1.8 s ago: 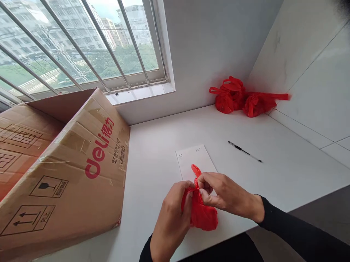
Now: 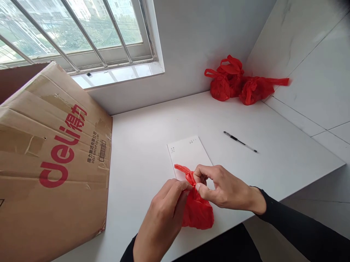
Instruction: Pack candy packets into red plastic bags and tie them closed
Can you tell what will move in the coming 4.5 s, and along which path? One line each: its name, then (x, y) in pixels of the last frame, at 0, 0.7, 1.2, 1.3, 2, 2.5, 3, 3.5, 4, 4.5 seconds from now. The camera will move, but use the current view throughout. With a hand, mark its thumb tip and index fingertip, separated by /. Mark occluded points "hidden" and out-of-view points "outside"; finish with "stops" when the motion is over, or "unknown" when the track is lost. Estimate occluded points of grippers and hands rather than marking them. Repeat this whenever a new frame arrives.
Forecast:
red plastic bag of candy: (196, 208) (197, 210) (197, 211) (197, 210) (199, 211) (197, 209) (193, 204) (186, 180) (185, 178) (175, 178)
left hand: (183, 191)/(191, 195) (183, 194)/(193, 195) (183, 196)/(193, 198) (183, 196)/(194, 199) (187, 197)/(199, 201) (182, 196)/(193, 197) (182, 191)/(183, 185) (170, 183)/(159, 168) (162, 178)/(154, 170) (154, 182)/(152, 184)
right hand: (200, 189)/(203, 189) (201, 189)/(198, 189) (203, 189)/(203, 190) (202, 190)/(202, 190) (201, 188)/(198, 185) (209, 154)/(209, 151) (194, 195)/(196, 175) (214, 163)/(209, 159) (218, 159)/(217, 147) (199, 186)/(186, 185)

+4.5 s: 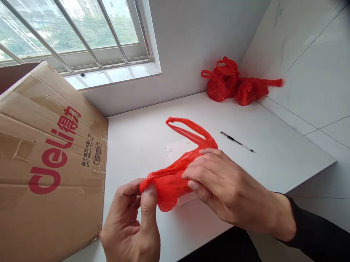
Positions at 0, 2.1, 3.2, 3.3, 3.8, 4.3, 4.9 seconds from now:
red plastic bag of candy: (174, 180) (186, 190) (183, 199) (184, 199) (188, 195) (191, 190) (191, 188)
left hand: (152, 185)/(150, 187) (170, 192)/(162, 190) (171, 187)/(170, 184) (173, 187)/(173, 185) (175, 187)/(178, 184) (181, 184)/(185, 178) (178, 181)/(180, 176)
right hand: (198, 188)/(185, 188) (214, 207)/(208, 212) (190, 204)/(197, 206) (188, 201)/(195, 204) (199, 183)/(198, 188) (201, 169)/(204, 173) (200, 169)/(201, 171)

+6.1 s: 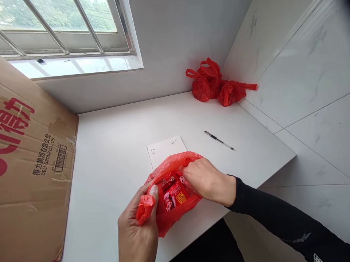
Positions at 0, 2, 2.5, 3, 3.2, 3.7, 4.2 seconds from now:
red plastic bag of candy: (173, 192) (168, 194) hidden (179, 238) (159, 240) (169, 227) (164, 230)
right hand: (188, 178)/(191, 183) (195, 172)/(185, 166) unknown

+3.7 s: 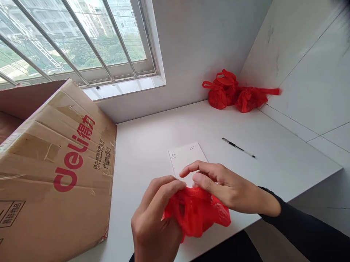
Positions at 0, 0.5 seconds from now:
red plastic bag of candy: (196, 213) (197, 205)
left hand: (176, 195)/(187, 193) (188, 203)/(197, 173)
right hand: (193, 178)/(181, 179) (209, 175)/(208, 176)

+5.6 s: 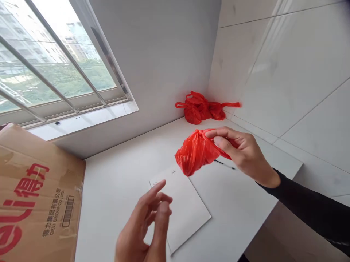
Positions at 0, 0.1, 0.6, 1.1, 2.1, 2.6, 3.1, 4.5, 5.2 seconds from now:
red plastic bag of candy: (196, 151) (188, 188) (175, 225) (172, 233) (165, 239) (164, 245) (157, 241) outside outside
right hand: (216, 139)/(207, 138) (205, 168)/(196, 167) (196, 186)/(191, 189) (176, 216)/(171, 220) (185, 204)/(193, 207) (188, 203)/(192, 206) (185, 204)/(185, 210) (170, 231)/(167, 227) (160, 236)/(152, 238)

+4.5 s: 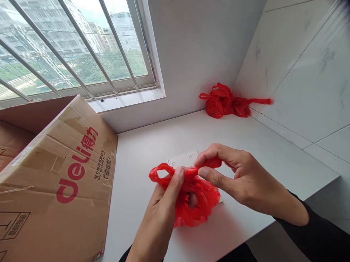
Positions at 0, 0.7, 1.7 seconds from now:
red plastic bag of candy: (196, 200) (195, 209) (196, 211)
left hand: (183, 173)/(191, 180) (178, 193)/(188, 183) (193, 213)/(196, 191)
right hand: (200, 176)/(197, 174) (185, 186)/(177, 188) (199, 183)/(196, 188)

